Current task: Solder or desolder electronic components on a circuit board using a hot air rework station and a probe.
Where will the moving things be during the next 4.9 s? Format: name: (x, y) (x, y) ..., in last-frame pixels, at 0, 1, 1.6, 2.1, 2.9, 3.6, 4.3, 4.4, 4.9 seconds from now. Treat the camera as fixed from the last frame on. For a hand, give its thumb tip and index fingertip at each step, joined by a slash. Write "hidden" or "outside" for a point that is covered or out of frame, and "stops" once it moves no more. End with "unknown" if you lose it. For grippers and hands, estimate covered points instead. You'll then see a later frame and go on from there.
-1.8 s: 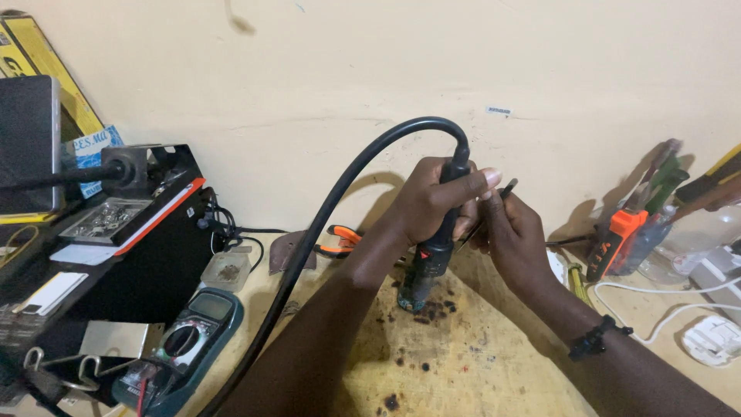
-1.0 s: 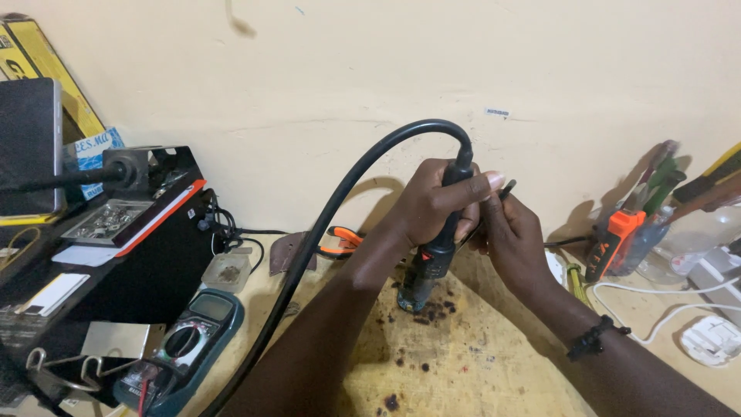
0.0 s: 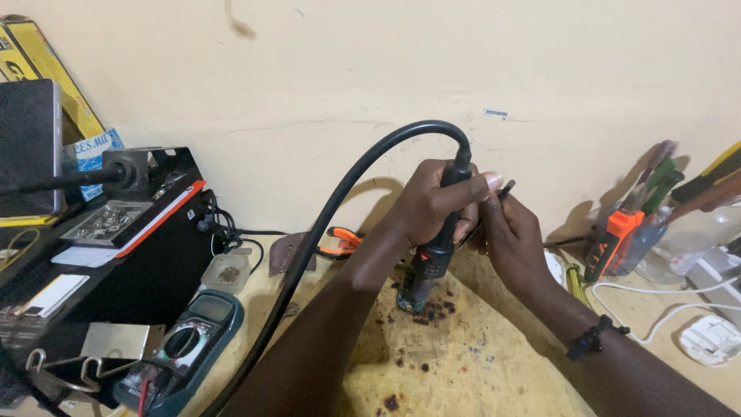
black hot air gun: (439, 236) (440, 237) (440, 237) (439, 238) (436, 233) (426, 232) (418, 233) stops
left hand: (502, 177)/(479, 212) (505, 177)/(478, 216) (507, 176)/(477, 220) (506, 178)/(481, 218) (492, 172)/(479, 208) (478, 167)/(456, 209) (465, 167)/(446, 211) stops

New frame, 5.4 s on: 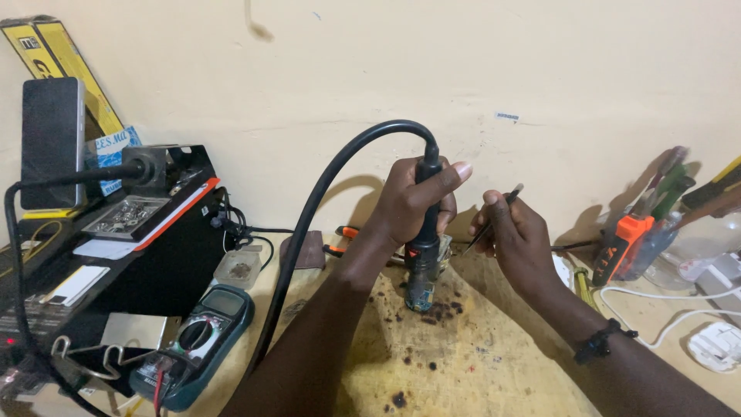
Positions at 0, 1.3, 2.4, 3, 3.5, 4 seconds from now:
metal tweezers: (491, 220) (484, 224) (489, 211) (484, 227) (482, 229) (482, 263)
left hand: (468, 161)/(455, 207) (468, 173)/(442, 218) (457, 162)/(443, 203) (454, 159)/(442, 197) (461, 161)/(449, 203) (465, 165)/(452, 205)
right hand: (494, 191)/(478, 223) (511, 210)/(489, 216) (497, 229)/(479, 218) (490, 224)/(472, 229) (487, 224)/(470, 232) (488, 265)/(480, 269)

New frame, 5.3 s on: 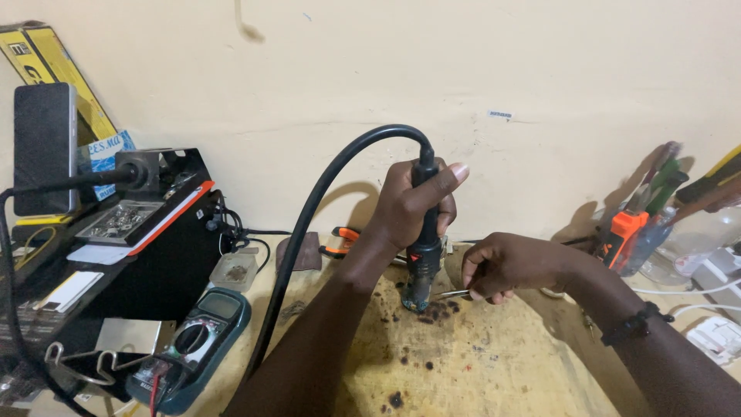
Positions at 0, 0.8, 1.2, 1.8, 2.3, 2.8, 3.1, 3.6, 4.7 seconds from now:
black hot air gun: (425, 233) (423, 233) (422, 233) (417, 231) (414, 230) (413, 230) (412, 230) (412, 229) (408, 224)
metal tweezers: (469, 292) (474, 312) (467, 309) (460, 305) (453, 308) (448, 308) stops
left hand: (465, 165)/(451, 206) (463, 164)/(448, 203) (464, 165)/(449, 207) (452, 161)/(439, 200) (453, 161)/(438, 203) (452, 162)/(437, 204) (451, 159)/(437, 200) (451, 162)/(436, 200) (442, 156)/(429, 197)
right hand: (476, 296)/(467, 291) (464, 320)/(461, 311) (477, 312)/(465, 308) (472, 307)/(463, 302) (464, 313)/(457, 306) (458, 312)/(452, 304) (457, 312)/(452, 303) (456, 312)/(453, 301) (456, 303)/(454, 300)

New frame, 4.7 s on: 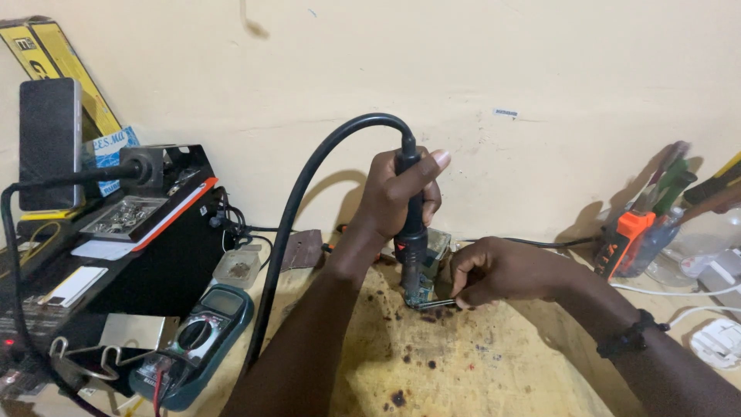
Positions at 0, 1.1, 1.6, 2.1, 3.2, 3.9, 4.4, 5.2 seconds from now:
black hot air gun: (411, 222) (360, 187) (401, 175) (408, 144) (167, 357) (77, 369) stops
metal tweezers: (452, 302) (509, 209) (430, 154) hidden hidden (448, 172) (471, 223) (468, 288)
left hand: (447, 154)/(433, 195) (351, 114)/(356, 150) (393, 105)/(395, 136) (341, 182)/(362, 205) (428, 237)/(434, 239) (360, 188)/(358, 206) (431, 208)/(429, 198) (423, 209)/(424, 214)
right hand: (459, 302)/(457, 300) (511, 223)/(504, 216) (402, 197)/(405, 163) (389, 157)/(378, 128) (112, 413)/(144, 412) (444, 191)/(442, 178) (472, 237)/(468, 235) (470, 292)/(455, 287)

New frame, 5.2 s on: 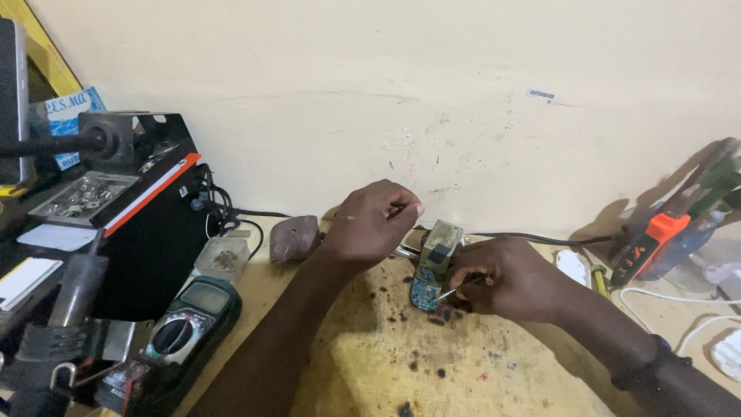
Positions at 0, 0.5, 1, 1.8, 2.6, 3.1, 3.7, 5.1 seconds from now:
metal tweezers: (459, 288) (459, 294) (458, 295) (456, 294) (457, 296) (457, 295) (457, 295) (470, 243)
right hand: (460, 293)/(445, 288) (459, 296)/(451, 296) (460, 300)/(450, 299) (457, 298)/(442, 290) (458, 297)/(443, 294) (458, 298)/(442, 291) (457, 296)/(447, 290) (442, 273)/(451, 227)

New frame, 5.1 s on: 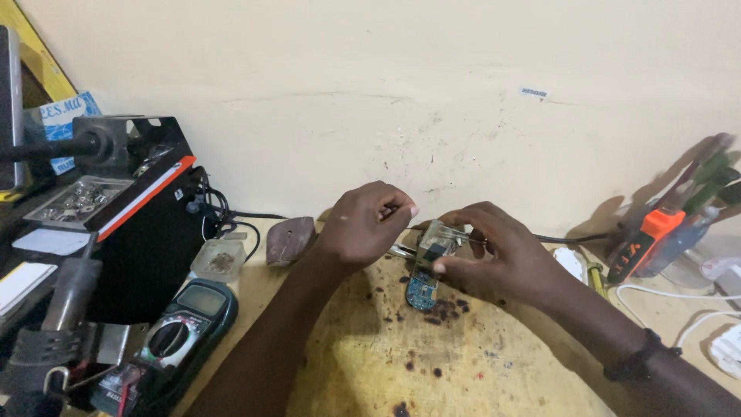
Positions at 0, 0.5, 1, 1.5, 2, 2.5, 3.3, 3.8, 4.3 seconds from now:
metal tweezers: (465, 236) (463, 254) (487, 233) (497, 226) (441, 283) (445, 290) (467, 251) (460, 267) (455, 281)
small blue circuit board: (421, 288) (421, 288) (421, 288) (421, 288) (418, 288) (418, 300) (435, 220) (425, 225) (416, 231)
small metal transformer block: (437, 246) (435, 245) (459, 235) (477, 244) (480, 232) (480, 232) hidden hidden hidden
left hand: (410, 208)/(412, 213) (412, 207)/(412, 214) (408, 209)/(409, 214) (400, 228)/(404, 233) (399, 228)/(402, 236) (398, 225)/(405, 230) (403, 236)/(405, 233) (387, 209)/(391, 208) (380, 196)/(383, 196)
right hand: (438, 267)/(446, 220) (435, 261)/(442, 215) (466, 245)/(460, 203) (486, 257)/(469, 213) (437, 295)/(419, 261) (444, 301)/(420, 275) (446, 246)/(460, 223) (438, 262)/(452, 238) (438, 264)/(442, 244)

